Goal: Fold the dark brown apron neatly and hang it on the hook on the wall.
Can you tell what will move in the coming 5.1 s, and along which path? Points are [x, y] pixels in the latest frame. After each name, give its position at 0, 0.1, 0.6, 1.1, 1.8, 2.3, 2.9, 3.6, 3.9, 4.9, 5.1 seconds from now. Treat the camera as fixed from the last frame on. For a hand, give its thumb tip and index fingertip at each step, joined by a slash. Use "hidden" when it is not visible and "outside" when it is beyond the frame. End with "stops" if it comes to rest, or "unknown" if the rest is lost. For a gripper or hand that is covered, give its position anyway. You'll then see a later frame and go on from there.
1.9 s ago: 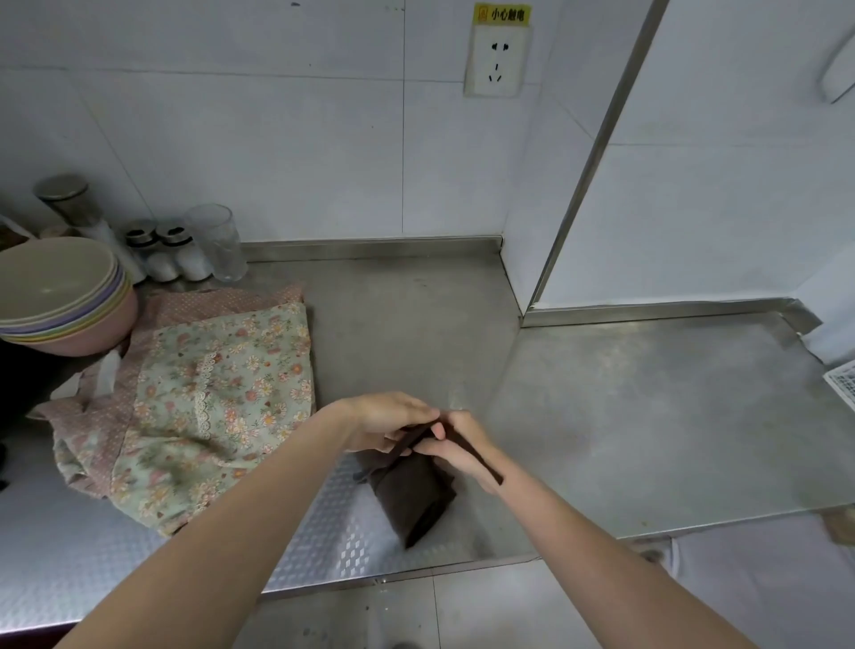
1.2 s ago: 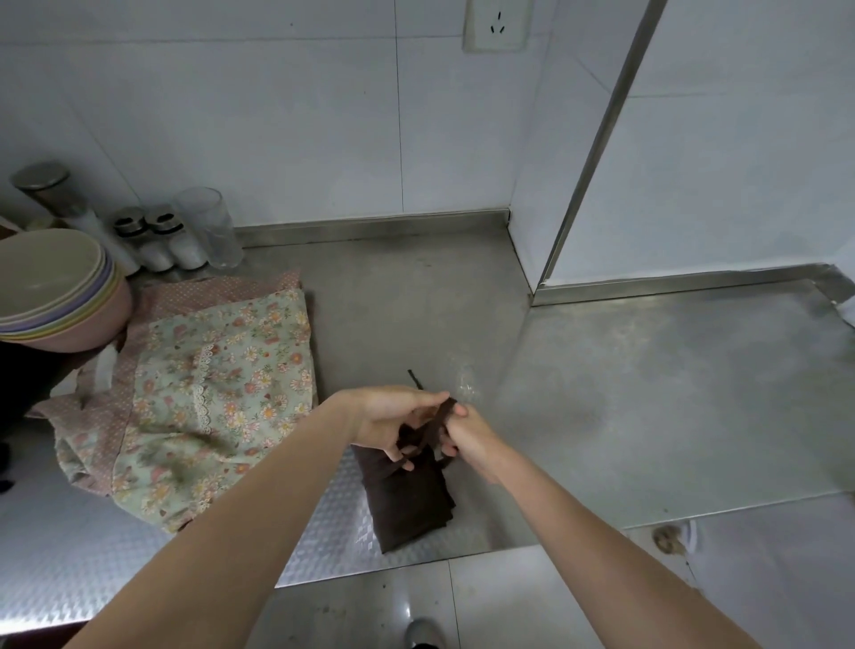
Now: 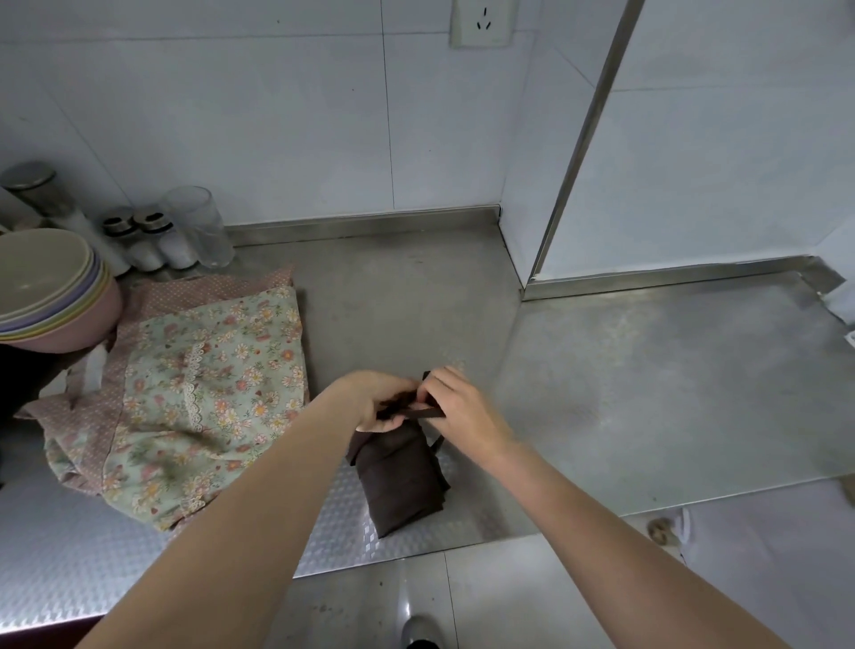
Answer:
dark brown apron: [397, 475] [398, 474] [410, 471] [406, 438] [404, 449] [409, 451] [412, 454] [410, 451] [412, 455] [420, 448] [427, 449]
left hand: [425, 393]/[419, 399] [416, 393]/[416, 401] [431, 367]/[436, 380] [409, 338]/[416, 348] [422, 336]/[429, 346] [407, 327]/[425, 373] [424, 346]/[425, 380] [389, 359]/[392, 367] [385, 348]/[391, 367] [437, 376]/[445, 385] [421, 366]/[435, 382]
right hand: [412, 400]/[423, 401] [421, 391]/[424, 410] [450, 429]/[465, 472] [458, 363]/[464, 396] [398, 381]/[390, 375] [405, 361]/[402, 372] [417, 347]/[422, 336] [400, 371]/[415, 381] [407, 343]/[409, 358] [444, 374]/[436, 364] [425, 373]/[428, 365]

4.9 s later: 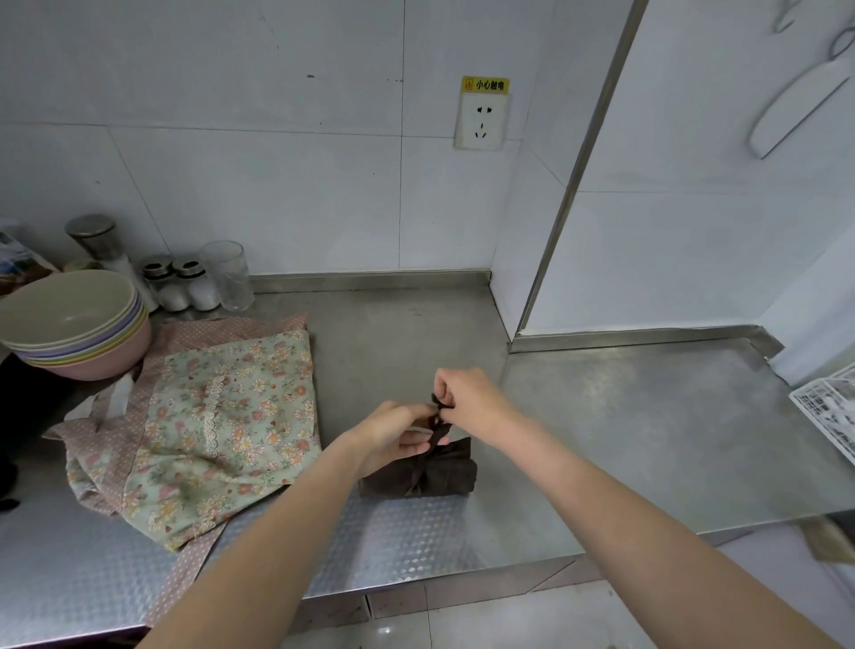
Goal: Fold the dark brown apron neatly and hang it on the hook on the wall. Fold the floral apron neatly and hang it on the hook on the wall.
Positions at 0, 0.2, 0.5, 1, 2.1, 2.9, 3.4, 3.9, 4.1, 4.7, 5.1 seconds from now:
dark brown apron: [419, 474] [426, 474] [423, 467] [418, 469] [399, 459] [759, 235] outside outside outside outside outside
left hand: [436, 409]/[444, 418] [423, 401]/[435, 415] [396, 393]/[409, 408] [410, 385]/[413, 412] [393, 439]/[399, 399] [770, 215]/[766, 183] outside outside outside outside [539, 128]/[548, 89]
right hand: [443, 408]/[436, 399] [427, 407]/[431, 399] [438, 422]/[446, 427] [415, 422]/[435, 418] [367, 376]/[385, 409] [819, 123]/[803, 129] outside outside outside outside [614, 26]/[581, 26]

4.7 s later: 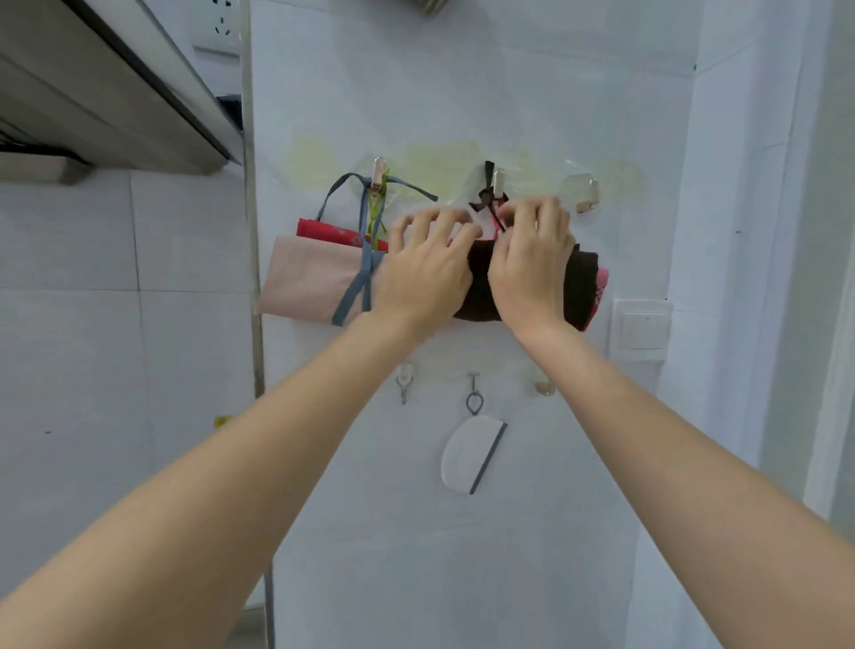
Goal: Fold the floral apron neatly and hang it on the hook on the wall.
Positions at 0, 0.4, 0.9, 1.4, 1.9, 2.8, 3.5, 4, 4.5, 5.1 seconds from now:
dark brown apron: [514, 284] [431, 289] stops
left hand: [456, 258]/[468, 239] [74, 552]/[93, 506] outside outside outside unknown
right hand: [513, 226]/[505, 214] [67, 484]/[53, 478] outside outside outside outside outside outside outside outside

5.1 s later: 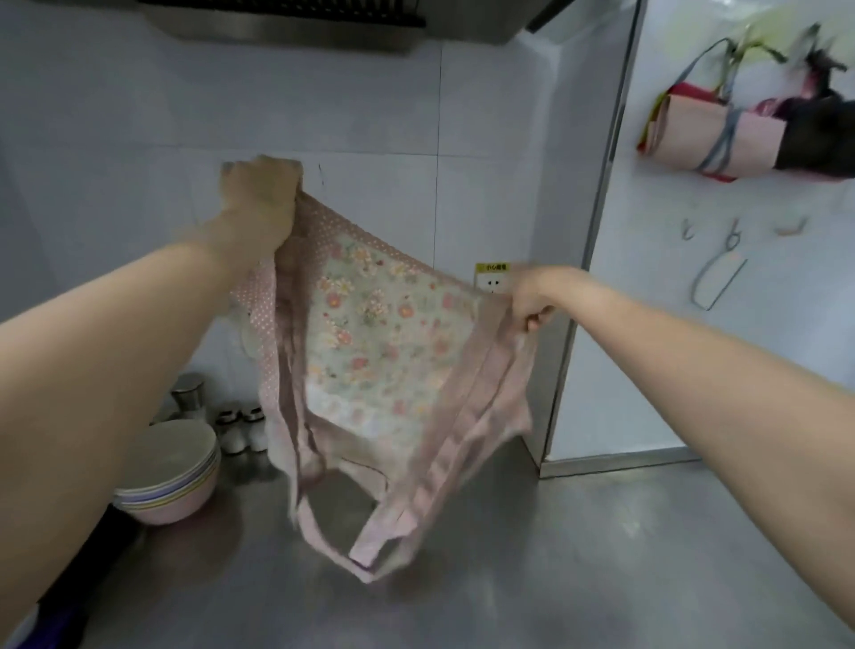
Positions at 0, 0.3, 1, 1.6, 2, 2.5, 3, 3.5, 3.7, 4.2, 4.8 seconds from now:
floral apron with pink trim: [381, 368] [413, 377] [428, 551] [444, 552] [445, 555] [440, 558] [432, 544] [418, 558] [409, 560] [405, 554] [412, 553]
left hand: [261, 199]/[279, 186] [276, 282]/[283, 278] [313, 568]/[305, 566] outside outside/[346, 641] outside outside [308, 591]/[313, 608] [279, 550]/[295, 581] [284, 606]/[271, 584] [249, 537]/[263, 556]
right hand: [519, 327]/[520, 333] [534, 265]/[546, 244] [365, 463]/[348, 457] [478, 618]/[477, 616] [454, 611]/[439, 591] outside [450, 586]/[447, 581] [446, 612]/[444, 621] [427, 539]/[429, 543] [418, 576]/[404, 534] [401, 574]/[393, 541]

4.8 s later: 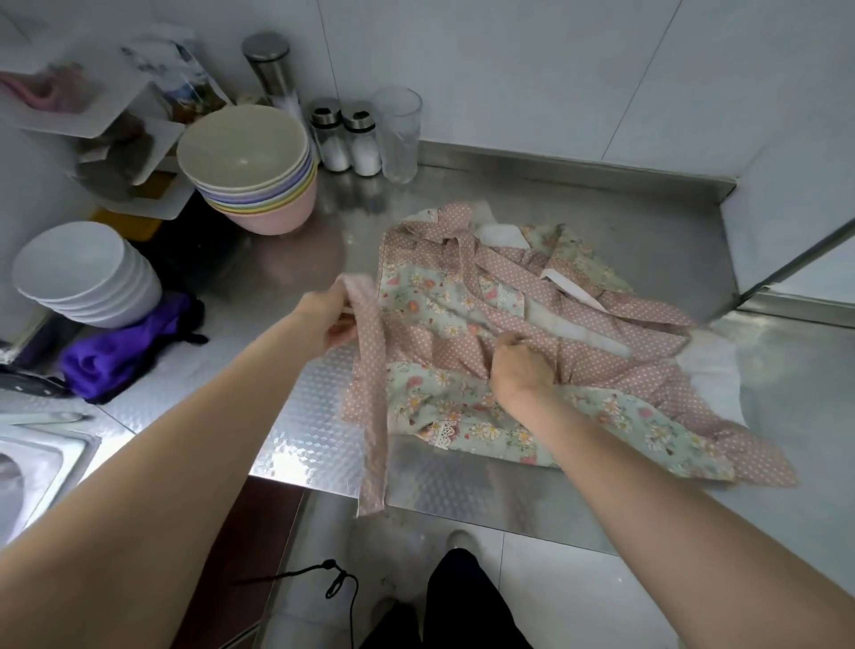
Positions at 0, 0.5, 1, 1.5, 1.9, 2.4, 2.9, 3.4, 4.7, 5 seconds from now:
floral apron with pink trim: [534, 351] [538, 350] [542, 351] [547, 347] [540, 354] [524, 356] [533, 353] [533, 353] [571, 364] [580, 362]
left hand: [346, 279]/[362, 304] [445, 381]/[429, 328] [351, 310]/[327, 273] [428, 394]/[433, 345] [375, 385]/[352, 396] [339, 382]/[328, 346] [377, 425]/[446, 375] [529, 420]/[545, 363] [553, 280]/[547, 266] [540, 273]/[550, 255]
right hand: [515, 367]/[511, 329] [509, 379]/[507, 333] [513, 364]/[508, 340] [524, 358]/[530, 338] [461, 399]/[451, 408] [444, 454]/[450, 394] [452, 414]/[479, 365] [585, 405]/[592, 363] [688, 219]/[707, 244] [761, 196]/[738, 236]

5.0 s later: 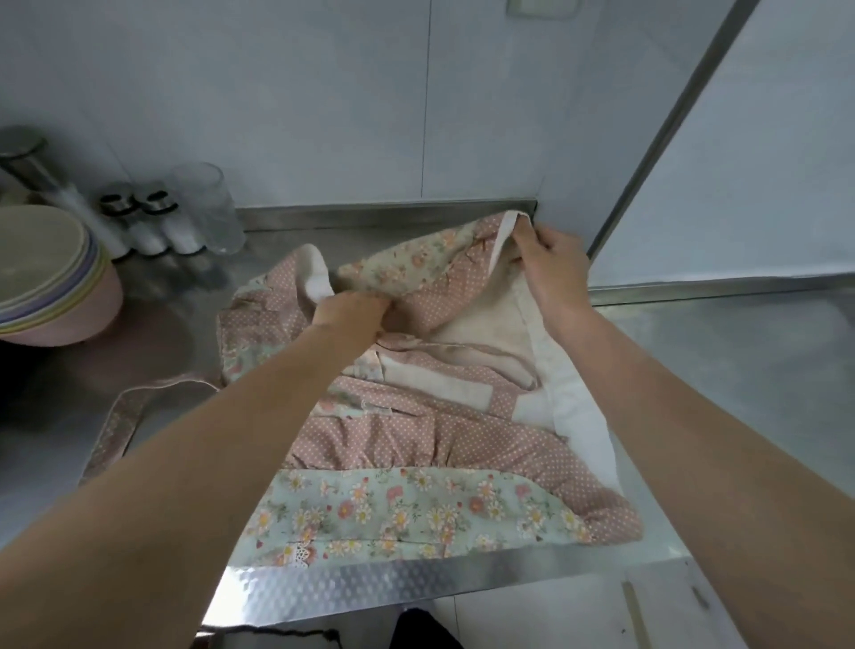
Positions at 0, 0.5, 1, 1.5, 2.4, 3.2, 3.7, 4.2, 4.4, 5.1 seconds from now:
floral apron with pink trim: [421, 401] [397, 417] [409, 410] [406, 408] [378, 442] [395, 432] [385, 422] [385, 424] [383, 436] [377, 438]
left hand: [370, 321]/[378, 300] [355, 368]/[349, 372] [379, 363]/[385, 335] [324, 312]/[303, 331] [220, 434]/[235, 347] [231, 447]/[213, 419] [68, 454]/[65, 413] [181, 357]/[166, 345] [200, 387]/[202, 368] [221, 430]/[206, 410]
right hand: [515, 220]/[516, 255] [447, 349]/[419, 310] [412, 248]/[408, 253] [386, 266]/[384, 272] [408, 372]/[401, 376] [265, 446]/[235, 392] [290, 410]/[258, 394] [260, 409]/[269, 344] [290, 335]/[267, 318] [239, 344]/[219, 354]

